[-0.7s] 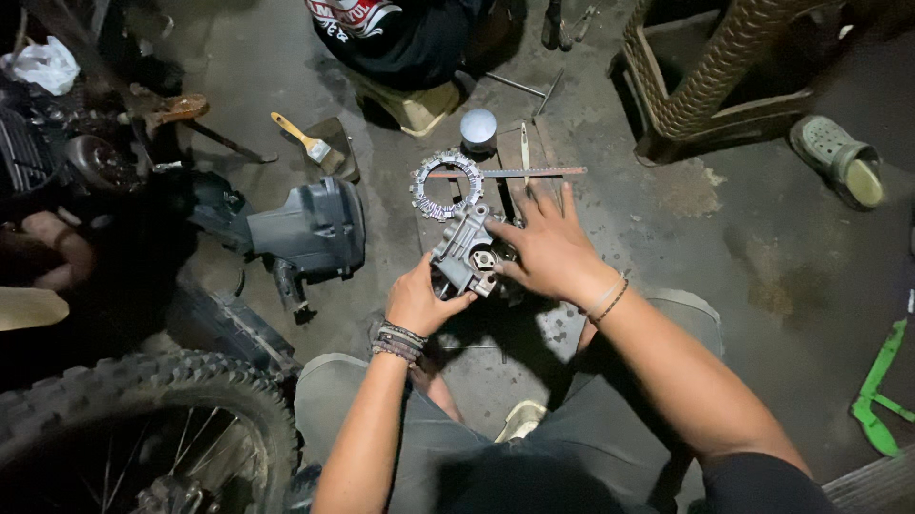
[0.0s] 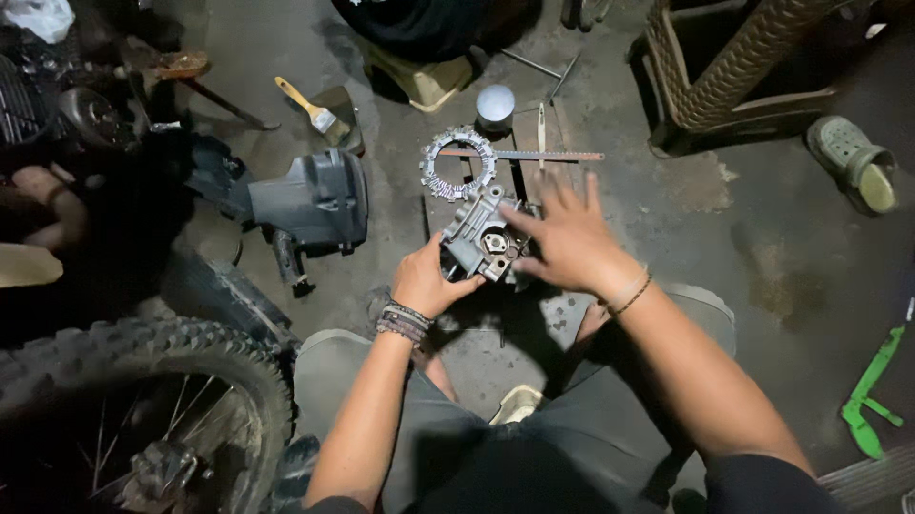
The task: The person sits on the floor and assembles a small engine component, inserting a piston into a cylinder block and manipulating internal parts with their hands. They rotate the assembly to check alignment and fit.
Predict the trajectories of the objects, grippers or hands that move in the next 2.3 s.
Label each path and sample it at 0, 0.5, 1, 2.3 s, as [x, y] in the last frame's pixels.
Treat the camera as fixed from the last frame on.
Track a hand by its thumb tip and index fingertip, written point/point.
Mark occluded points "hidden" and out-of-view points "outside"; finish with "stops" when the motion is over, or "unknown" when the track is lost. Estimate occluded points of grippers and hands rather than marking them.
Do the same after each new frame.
right hand: [513, 271]/[502, 214] [501, 274]/[503, 212] [503, 280]/[504, 211] [491, 262]/[481, 211]

